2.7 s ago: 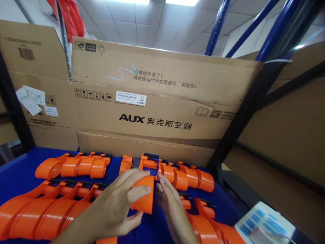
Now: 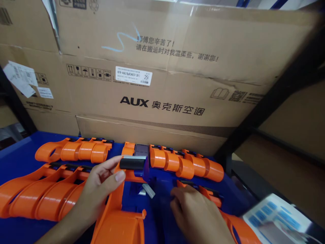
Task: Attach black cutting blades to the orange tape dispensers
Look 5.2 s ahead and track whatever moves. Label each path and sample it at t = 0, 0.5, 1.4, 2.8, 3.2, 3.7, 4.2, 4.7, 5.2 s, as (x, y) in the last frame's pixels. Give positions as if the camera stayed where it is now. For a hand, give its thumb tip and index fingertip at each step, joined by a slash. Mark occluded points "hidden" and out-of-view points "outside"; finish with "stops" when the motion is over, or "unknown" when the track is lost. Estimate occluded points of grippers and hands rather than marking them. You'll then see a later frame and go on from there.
orange tape dispenser: (120, 210) (120, 211) (128, 209) (132, 215) (132, 213) (130, 213) (131, 216) (121, 213) (121, 215)
blue plastic side clip: (145, 169) (144, 173) (150, 180) (151, 183) (148, 181) (148, 182) (151, 190) (155, 185) hidden
black blade cover: (132, 164) (131, 166) (140, 172) (138, 177) (136, 176) (136, 176) (138, 180) (131, 175) (132, 176)
serrated metal blade: (134, 157) (134, 159) (141, 164) (138, 171) (136, 169) (137, 170) (139, 174) (133, 168) (134, 169)
left hand: (127, 167)/(130, 155) (128, 170)/(130, 157) (136, 176)/(139, 161) (147, 183)/(146, 174) (146, 178)/(145, 172) (146, 181)/(146, 173) (144, 178)/(145, 180) (137, 170)/(139, 171) (138, 171)/(138, 178)
right hand: (178, 197)/(174, 203) (173, 207)/(168, 210) (156, 210)/(151, 204) (151, 194)/(149, 170) (151, 190)/(152, 169) (152, 194)/(150, 174) (158, 193)/(152, 181) (157, 182)/(152, 182) (156, 183)/(153, 182)

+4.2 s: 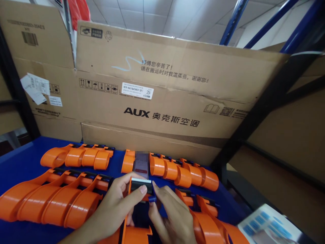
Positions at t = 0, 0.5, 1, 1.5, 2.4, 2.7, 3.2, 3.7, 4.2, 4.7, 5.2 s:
orange tape dispenser: (135, 220) (126, 217) (125, 219) (126, 219) (125, 217) (125, 217) (125, 218) (126, 220) (134, 225) (137, 220) (131, 215)
black blade cover: (141, 186) (134, 181) (135, 182) (136, 183) (158, 176) (155, 183) (150, 188) hidden hidden hidden hidden
serrated metal blade: (142, 180) (136, 174) (137, 175) (137, 177) (135, 174) (135, 174) (136, 175) (138, 179) (146, 187) (149, 182) (154, 179)
left hand: (146, 184)/(147, 187) (140, 176)/(141, 178) (141, 177)/(140, 185) (142, 179)/(142, 183) (139, 177)/(141, 177) (139, 178)/(140, 178) (139, 179)/(141, 181) (144, 183)/(145, 181) (151, 195)/(149, 188) (148, 190)/(148, 184) (143, 180)/(143, 178)
right hand: (159, 199)/(154, 187) (157, 190)/(152, 190) (156, 192)/(152, 191) (154, 188)/(149, 187) (161, 182)/(162, 177) (157, 185)/(156, 184) (154, 191)/(151, 189) (152, 187)/(150, 185) (151, 188)/(151, 190) (155, 184)/(155, 186) (161, 181)/(160, 183)

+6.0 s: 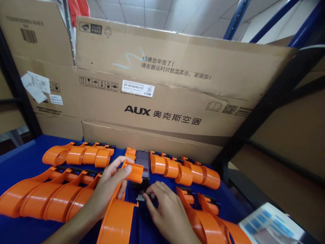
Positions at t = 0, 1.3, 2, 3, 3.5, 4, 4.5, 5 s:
orange tape dispenser: (120, 207) (138, 213) (146, 203) (120, 157) (118, 159) stops
orange tape dispenser: (103, 157) (103, 157) (103, 157) (103, 157) (105, 158) (105, 148) (140, 203) (173, 213)
blue plastic side clip: hidden hidden hidden hidden hidden hidden (147, 156) (169, 169)
black blade cover: hidden hidden hidden hidden hidden hidden (141, 146) (162, 160)
left hand: (131, 163)/(133, 162) (147, 186)/(148, 177) (146, 232)/(175, 221) (123, 167)/(130, 145) (103, 165)/(115, 145) (103, 155)/(114, 135) (129, 194)/(152, 158) (154, 187)/(154, 153)
right hand: (147, 192)/(146, 197) (156, 188)/(157, 204) (167, 179)/(166, 191) (166, 175)/(161, 190) (167, 175)/(161, 189) (167, 175)/(160, 190) (165, 175)/(158, 160) (163, 174)/(158, 170)

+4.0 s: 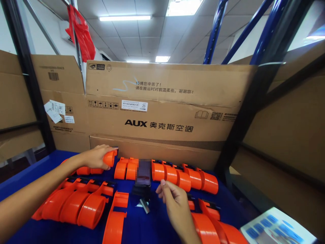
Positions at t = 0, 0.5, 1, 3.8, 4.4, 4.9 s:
orange tape dispenser: (109, 158) (125, 179) (145, 185) (115, 180) (116, 183) (115, 183)
blue plastic side clip: hidden (143, 161) (163, 173) (133, 157) (138, 163) (142, 167)
black blade cover: hidden (137, 154) (156, 165) (125, 154) (132, 160) (132, 160)
left hand: (108, 166)/(117, 147) (129, 195)/(146, 163) (149, 187)/(149, 159) (121, 154)/(123, 148) (126, 159)/(129, 151) (128, 159)/(131, 153)
right hand: (162, 179)/(157, 194) (160, 178)/(155, 167) (157, 178)/(155, 175) (137, 215)/(134, 202) outside/(131, 227) outside/(126, 238)

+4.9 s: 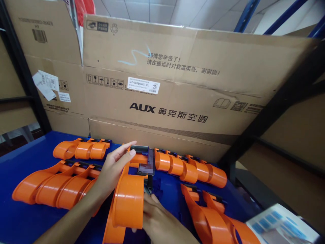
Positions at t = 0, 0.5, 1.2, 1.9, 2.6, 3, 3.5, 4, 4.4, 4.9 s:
orange tape dispenser: (129, 190) (137, 199) (148, 209) (142, 204) (143, 206) (145, 208) (145, 210) (139, 205) stops
blue plastic side clip: (151, 157) (155, 168) (164, 186) (159, 180) (160, 181) (161, 189) (163, 188) hidden hidden hidden
black blade cover: (140, 149) (146, 160) (153, 180) (148, 173) (149, 175) (151, 179) (151, 179) (144, 170) (145, 172) (146, 173)
serrated metal blade: (140, 146) (148, 156) (153, 174) (149, 167) (150, 170) (151, 174) (151, 173) (144, 164) (146, 166) (146, 167)
left hand: (135, 148)/(138, 141) (143, 159)/(144, 149) (162, 185)/(160, 178) (156, 175)/(155, 175) (158, 179)/(155, 178) (159, 180)/(157, 182) (157, 178)/(155, 181) (150, 169)/(149, 168) (153, 172)/(150, 173) (153, 171)/(151, 170)
right hand: (133, 238)/(130, 228) (143, 204)/(139, 205) (164, 192)/(164, 175) (161, 191)/(161, 172) (162, 192)/(160, 176) (163, 193)/(162, 180) (167, 191)/(161, 180) (166, 177)/(162, 171) (161, 179)/(156, 178) (164, 177)/(158, 171)

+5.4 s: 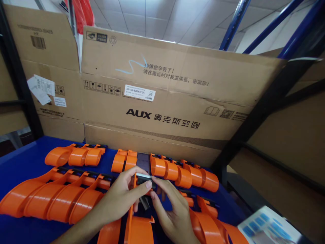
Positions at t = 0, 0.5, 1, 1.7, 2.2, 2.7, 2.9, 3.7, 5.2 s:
orange tape dispenser: (138, 216) (138, 211) (138, 213) (141, 217) (146, 215) (142, 213) (132, 211) (116, 208) (118, 207)
black blade cover: (145, 182) (157, 182) hidden hidden hidden hidden hidden hidden hidden
serrated metal blade: (144, 176) (140, 169) (143, 174) (148, 180) (154, 177) (156, 177) (162, 177) (141, 200) (143, 203)
left hand: (152, 180)/(150, 178) (146, 172)/(145, 171) (150, 178)/(148, 174) (156, 183)/(154, 169) (156, 191)/(154, 177) (154, 175)/(154, 165) (143, 169)/(146, 161) (130, 162)/(135, 157) (132, 163)/(135, 159)
right hand: (154, 190)/(151, 178) (155, 185)/(155, 181) (147, 197)/(143, 190) (155, 184)/(151, 182) (161, 180)/(159, 181) (163, 179)/(161, 181) (171, 176)/(168, 179) (147, 199)/(146, 205) (150, 198)/(147, 199)

